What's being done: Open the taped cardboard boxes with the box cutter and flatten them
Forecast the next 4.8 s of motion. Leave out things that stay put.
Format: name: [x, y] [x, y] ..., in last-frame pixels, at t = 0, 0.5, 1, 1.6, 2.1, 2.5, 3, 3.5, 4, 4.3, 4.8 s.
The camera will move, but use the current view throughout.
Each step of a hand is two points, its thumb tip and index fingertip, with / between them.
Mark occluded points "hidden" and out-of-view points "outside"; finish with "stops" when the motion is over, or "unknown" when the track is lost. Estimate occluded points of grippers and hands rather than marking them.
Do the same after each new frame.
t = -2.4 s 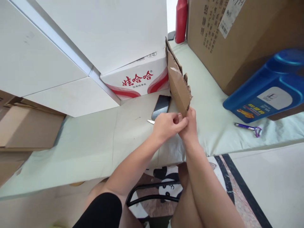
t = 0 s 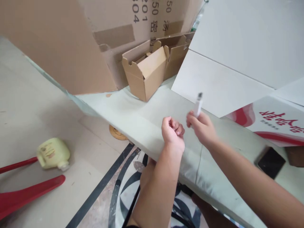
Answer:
white box cutter: [198, 106] [130, 55] [301, 152] outside outside outside outside outside outside outside outside
narrow taped brown cardboard box: [145, 73] [143, 76] [214, 133] [238, 168] [247, 169] [244, 168] [233, 160] [232, 162] [232, 160] [229, 158] [229, 158]
left hand: [173, 119]/[172, 127] [164, 119]/[162, 128] [164, 126]/[168, 138] [242, 141]/[237, 134] [262, 151]/[250, 144] [268, 156]/[236, 158] [265, 150]/[241, 146] [264, 150]/[241, 137] [259, 147]/[242, 139] [254, 144]/[241, 138] [251, 145]/[239, 138]
right hand: [186, 117]/[190, 121] [141, 70]/[140, 72] [258, 144]/[275, 150] outside outside outside outside outside [300, 219]/[300, 191] [283, 208]/[300, 189] [283, 207]/[297, 188]

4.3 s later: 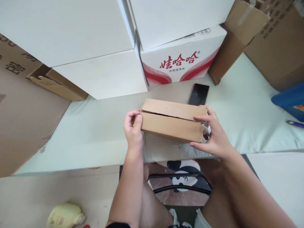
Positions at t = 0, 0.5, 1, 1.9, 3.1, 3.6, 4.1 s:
white box cutter: [207, 130] [208, 130] [208, 130] [224, 128] [207, 119] [221, 114] [220, 111]
narrow taped brown cardboard box: [173, 121] [173, 121] [174, 121] [177, 127] [168, 133] [175, 140] [177, 140]
left hand: [140, 115]/[138, 114] [140, 117]/[137, 114] [140, 118]/[137, 115] [141, 124]/[144, 114] unknown
right hand: [187, 144]/[193, 119] [188, 142]/[193, 119] [187, 143]/[194, 120] [201, 138]/[200, 118] [195, 136]/[193, 118] [207, 126]/[205, 118] [205, 123]/[206, 117]

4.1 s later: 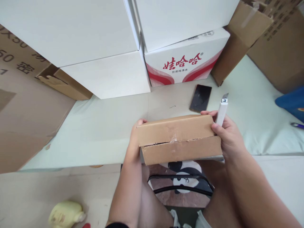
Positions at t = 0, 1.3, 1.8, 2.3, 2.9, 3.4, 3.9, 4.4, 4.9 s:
white box cutter: [222, 111] [219, 113] [230, 109] [269, 135] [242, 134] [239, 141] [237, 142] stops
narrow taped brown cardboard box: [179, 139] [179, 133] [179, 133] [179, 133] [181, 134] stops
right hand: [207, 123]/[208, 118] [216, 112]/[207, 115] [223, 117]/[229, 102] [283, 144]/[280, 132] [248, 137]/[241, 132] [228, 138]/[219, 133] [224, 137]/[217, 135] [221, 137]/[214, 136] [217, 137]/[212, 137]

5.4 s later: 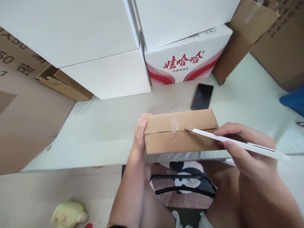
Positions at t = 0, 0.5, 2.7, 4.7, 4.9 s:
white box cutter: [239, 144] [238, 143] [236, 143] [198, 107] [198, 107]
right hand: [219, 138]/[214, 138] [220, 138]/[214, 138] [218, 137]/[213, 137] [201, 125]/[197, 122] [206, 120]/[201, 116]

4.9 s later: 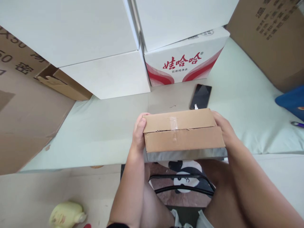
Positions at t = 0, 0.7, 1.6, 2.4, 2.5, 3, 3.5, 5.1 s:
white box cutter: [196, 107] [196, 107] [262, 130] [247, 147] [243, 147] [242, 148] [241, 147] hidden
narrow taped brown cardboard box: [183, 130] [183, 130] [192, 133] [194, 134] [194, 134] [194, 133] [194, 133] [199, 129]
left hand: [144, 117]/[150, 119] [144, 116]/[150, 118] [154, 120]/[158, 120] [160, 121]/[163, 122] [160, 121]/[163, 122] [161, 121]/[162, 123] [161, 121]/[162, 122] [161, 117]/[155, 118]
right hand: [204, 120]/[199, 116] [197, 125]/[197, 122] [273, 130]/[265, 131] [208, 137]/[210, 139] [205, 137]/[207, 139] [203, 137]/[204, 139] [202, 138]/[203, 139] [235, 114]/[229, 120]

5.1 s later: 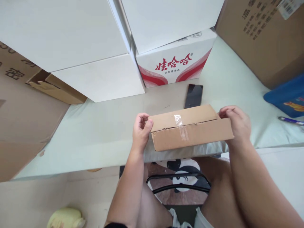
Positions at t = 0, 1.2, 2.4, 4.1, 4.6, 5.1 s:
narrow taped brown cardboard box: [190, 128] [180, 131] [171, 118] hidden [137, 120] [160, 105]
left hand: [153, 118]/[148, 119] [137, 140]/[154, 141] [120, 152]/[114, 139] unknown
right hand: [223, 112]/[219, 118] [211, 132]/[197, 129] unknown

